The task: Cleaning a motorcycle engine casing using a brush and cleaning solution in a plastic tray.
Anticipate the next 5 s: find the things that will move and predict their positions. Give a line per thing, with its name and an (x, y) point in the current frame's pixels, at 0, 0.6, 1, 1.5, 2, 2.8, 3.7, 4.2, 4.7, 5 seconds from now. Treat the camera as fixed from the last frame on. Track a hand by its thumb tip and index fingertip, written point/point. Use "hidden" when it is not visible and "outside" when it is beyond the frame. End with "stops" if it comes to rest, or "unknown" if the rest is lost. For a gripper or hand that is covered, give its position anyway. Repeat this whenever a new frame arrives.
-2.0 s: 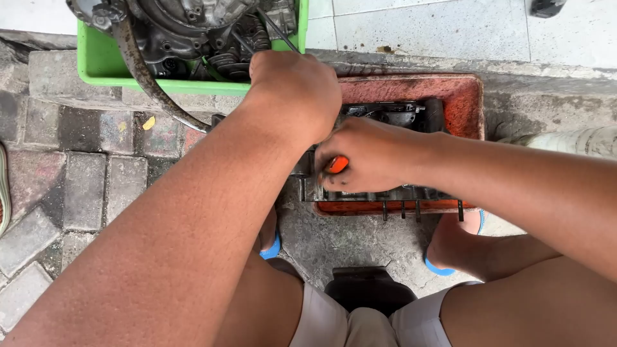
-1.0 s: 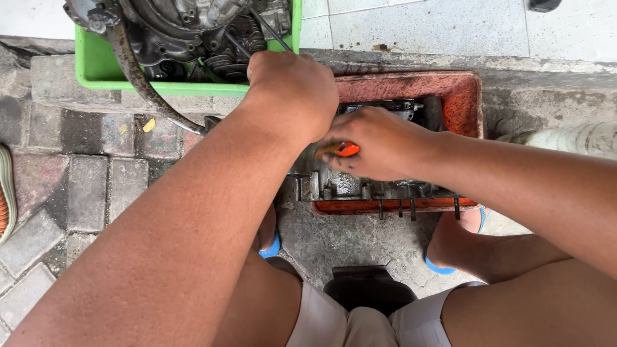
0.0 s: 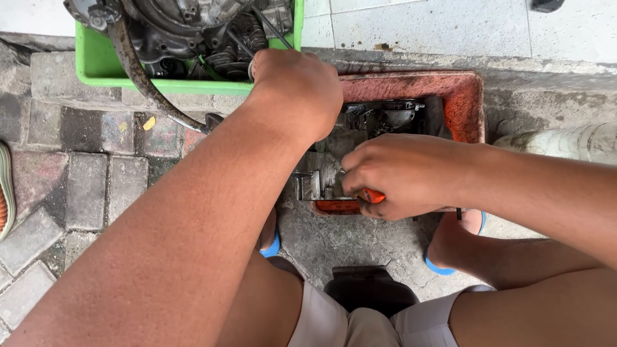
paintbrush with orange-tipped wooden handle: (366, 194) (362, 180) (368, 160) (402, 160) (414, 166) (441, 148) (444, 171) (452, 154) (446, 177) (458, 141)
right hand: (365, 211)/(376, 200) (361, 200)/(347, 193) (365, 181)/(367, 164) (404, 184)/(384, 183) (412, 191)/(393, 189) (437, 174)/(418, 171) (440, 198)/(448, 202) (440, 181)/(435, 171) (439, 208)/(438, 195) (450, 172)/(434, 151)

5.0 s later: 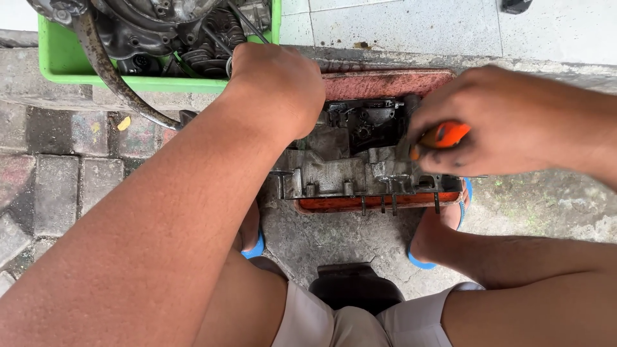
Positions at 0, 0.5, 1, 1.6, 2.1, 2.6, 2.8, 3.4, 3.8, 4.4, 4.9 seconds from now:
paintbrush with orange-tipped wooden handle: (434, 138) (445, 111) (475, 119) (475, 135) (466, 139) (461, 141) (457, 146) (464, 140) (473, 142) (486, 125) (489, 125)
left hand: (280, 106)/(288, 117) (277, 107)/(286, 115) (271, 103)/(280, 125) (251, 133)/(259, 154) (237, 152)/(237, 167) (236, 159)/(239, 169) (235, 157)/(238, 169) (235, 161)/(236, 173) (240, 159)/(242, 167) (243, 159)/(248, 167) (246, 159)/(251, 167)
right hand: (427, 168)/(411, 148) (439, 133)/(423, 118) (475, 136)/(456, 134) (466, 158)/(456, 147) (462, 162)/(450, 155) (457, 161)/(449, 159) (450, 168)/(449, 173) (453, 160)/(457, 162) (467, 162)/(459, 156) (474, 141)/(458, 132) (476, 141)/(458, 129)

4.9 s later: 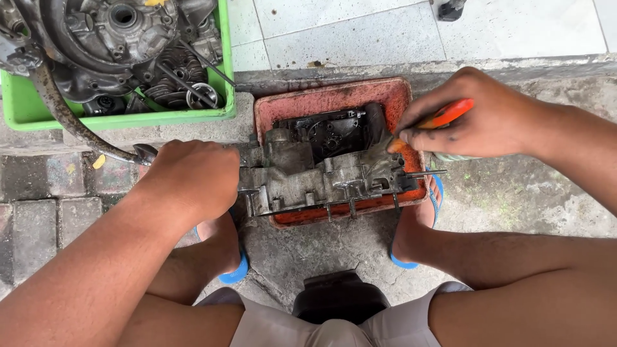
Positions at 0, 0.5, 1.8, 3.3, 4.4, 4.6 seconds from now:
paintbrush with orange-tipped wooden handle: (422, 126) (422, 139) (429, 124) (447, 201) (456, 201) (454, 224)
left hand: (205, 182)/(212, 190) (208, 180)/(213, 193) (211, 184)/(216, 196) (231, 213)/(248, 185) (216, 229)/(229, 208) (217, 233)/(228, 209)
right hand: (414, 143)/(398, 133) (417, 157)/(414, 138) (430, 144)/(415, 131) (439, 210)/(426, 190) (443, 210)/(434, 186) (439, 235)/(430, 219)

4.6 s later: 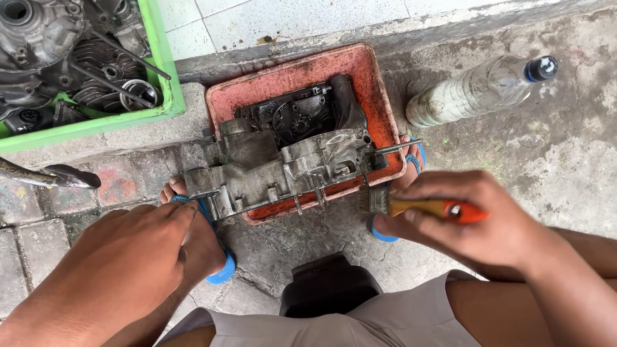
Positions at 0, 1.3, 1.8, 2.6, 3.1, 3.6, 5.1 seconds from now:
paintbrush with orange-tipped wooden handle: (421, 206) (356, 217) (368, 215) (347, 217) (325, 232) (336, 223) (330, 234)
left hand: (171, 251)/(183, 221) (175, 252)/(192, 216) (176, 255)/(187, 221) (167, 258)/(178, 233) (167, 252)/(190, 208) stops
right hand: (407, 220)/(397, 203) (365, 227)/(351, 199) (371, 226)/(358, 188) (343, 238)/(337, 209) (327, 241)/(314, 223) (338, 233)/(327, 215) (324, 261)/(314, 224)

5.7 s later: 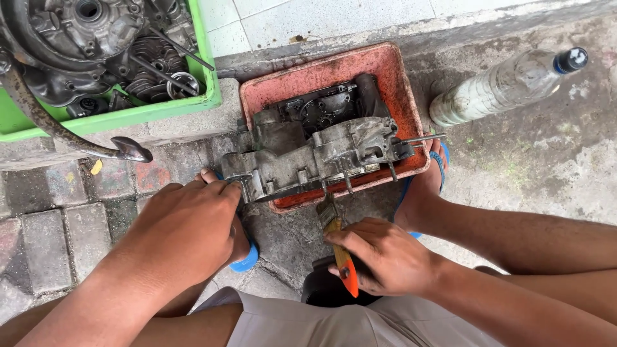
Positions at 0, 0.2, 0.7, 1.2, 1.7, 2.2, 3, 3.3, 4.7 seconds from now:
paintbrush with orange-tipped wooden handle: (339, 248) (334, 247) (335, 229) (322, 234) (319, 224) (329, 243) (377, 208) (357, 217) (412, 212)
left hand: (217, 229)/(227, 205) (220, 227)/(225, 209) (221, 226)/(231, 207) (221, 222)/(231, 205) (227, 227)/(236, 204) (231, 221)/(240, 200) (215, 225)/(228, 201) (225, 220)/(240, 196) (226, 229)/(231, 214)
right hand: (332, 274)/(329, 240) (328, 268)/(323, 239) (327, 243)/(328, 212) (329, 239)/(317, 213) (315, 232)/(309, 204) (326, 252)/(320, 236) (387, 216)/(367, 192) (349, 224)/(338, 198) (400, 222)/(391, 205)

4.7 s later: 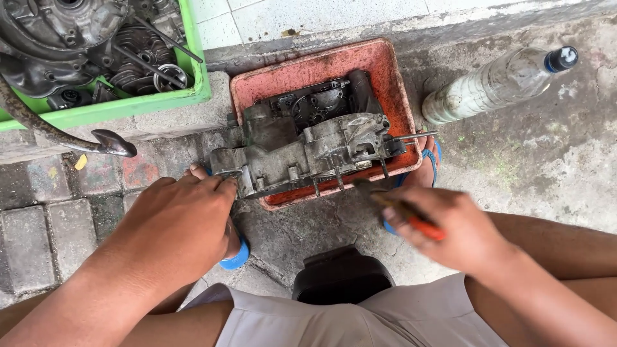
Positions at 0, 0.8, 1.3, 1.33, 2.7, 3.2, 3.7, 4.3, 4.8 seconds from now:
paintbrush with orange-tipped wooden handle: (402, 209) (436, 155) (436, 153) (438, 154) (435, 154) (444, 148) stops
left hand: (212, 227)/(218, 211) (210, 223)/(218, 207) (219, 217)/(256, 182) (222, 217)/(259, 182) (256, 223)/(289, 192) stops
right hand: (390, 220)/(381, 202) (438, 144)/(444, 161) (436, 143)/(442, 159) (436, 144)/(443, 160) (434, 141)/(443, 163) (448, 122)/(450, 151) (450, 126)/(460, 161) (458, 121)/(451, 151) (450, 122)/(460, 155)

